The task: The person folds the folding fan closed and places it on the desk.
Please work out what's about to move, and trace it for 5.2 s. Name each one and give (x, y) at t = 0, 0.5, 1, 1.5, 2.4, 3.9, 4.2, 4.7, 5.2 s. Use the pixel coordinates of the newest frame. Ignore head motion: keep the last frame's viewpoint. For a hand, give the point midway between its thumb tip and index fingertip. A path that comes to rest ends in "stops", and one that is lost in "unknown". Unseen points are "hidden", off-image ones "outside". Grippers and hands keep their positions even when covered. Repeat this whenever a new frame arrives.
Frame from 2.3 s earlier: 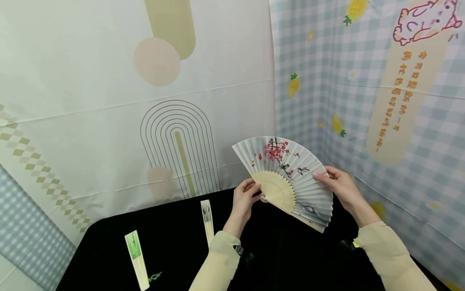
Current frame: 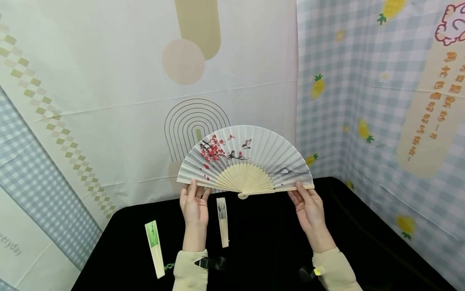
white folding fan with red blossoms: (245, 161) (246, 164) (247, 166) (246, 170) (243, 177) (243, 184) stops
left hand: (196, 178) (193, 179) (195, 177) (195, 177) (197, 179) (202, 180) (202, 179) (205, 181) (207, 181)
right hand: (299, 181) (299, 181) (299, 181) (296, 182) (291, 186) (286, 186) (285, 187) (282, 186) (281, 188)

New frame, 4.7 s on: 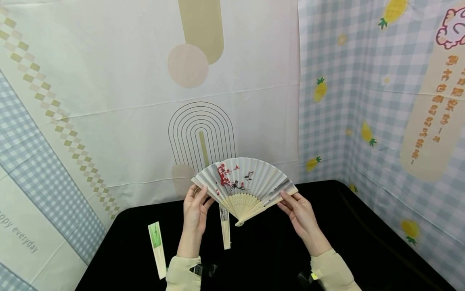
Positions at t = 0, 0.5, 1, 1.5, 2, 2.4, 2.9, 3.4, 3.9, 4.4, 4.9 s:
white folding fan with red blossoms: (243, 188) (243, 188) (243, 189) (243, 192) (243, 194) (243, 195) (242, 196) (242, 198) (242, 199) stops
left hand: (206, 183) (209, 182) (209, 183) (212, 184) (213, 185) (213, 185) (213, 185) (216, 186) (217, 187) (221, 187) (222, 187)
right hand: (283, 189) (283, 190) (281, 191) (279, 192) (278, 193) (277, 193) (275, 195) (274, 195) (272, 196) (269, 197) (268, 198)

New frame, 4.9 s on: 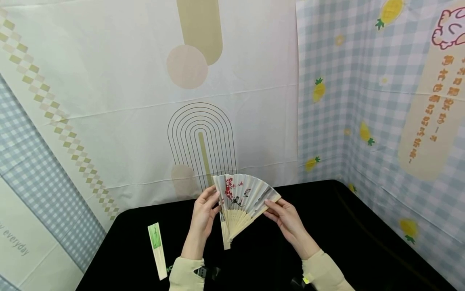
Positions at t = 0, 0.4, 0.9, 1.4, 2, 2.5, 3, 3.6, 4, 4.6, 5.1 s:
white folding fan with red blossoms: (242, 202) (242, 203) (243, 205) (242, 207) (242, 207) (241, 209) (241, 210) (240, 213) stops
left hand: (222, 187) (224, 188) (225, 189) (228, 190) (230, 193) (231, 194) (232, 195) (234, 197) (236, 198) (237, 200) (239, 200)
right hand: (267, 198) (265, 199) (263, 201) (260, 202) (258, 203) (258, 204) (255, 205) (253, 206) (251, 206) stops

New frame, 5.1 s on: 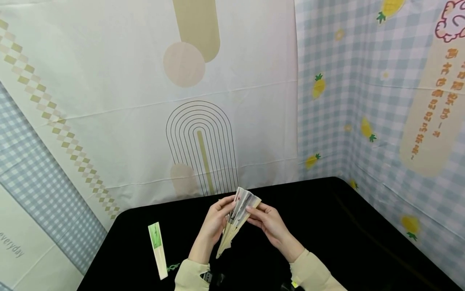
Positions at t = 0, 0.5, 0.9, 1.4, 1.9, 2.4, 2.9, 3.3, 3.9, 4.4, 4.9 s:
left hand: (238, 199) (238, 199) (237, 199) (238, 200) (234, 193) (229, 187) (227, 187) (229, 188) (229, 190) stops
right hand: (248, 204) (247, 203) (246, 204) (247, 204) (244, 207) (238, 213) (237, 216) (237, 216) stops

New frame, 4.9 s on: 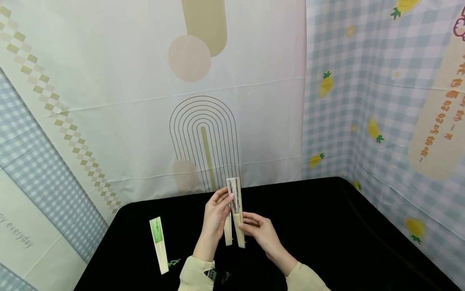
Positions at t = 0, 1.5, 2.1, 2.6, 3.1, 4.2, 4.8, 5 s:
white folding fan with red blossoms: (237, 211) (251, 206) (264, 215) (269, 208) (299, 197) (321, 208) (316, 214) (316, 214)
left hand: (232, 190) (250, 202) (262, 211) (265, 213) (288, 219) (312, 229) (307, 236) (307, 236)
right hand: (241, 218) (253, 208) (271, 195) (281, 190) (310, 179) (333, 183) (329, 188) (328, 189)

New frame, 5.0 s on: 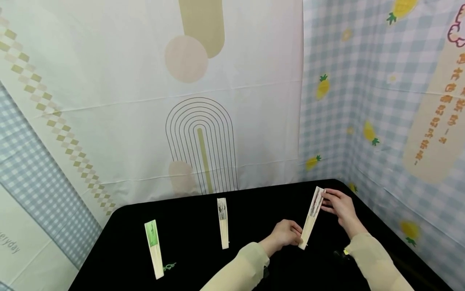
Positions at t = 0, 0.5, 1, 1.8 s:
white folding fan with red blossoms: (312, 217) (315, 220) (316, 224) (316, 228)
right hand: (324, 191) (329, 198) (333, 206) (333, 213)

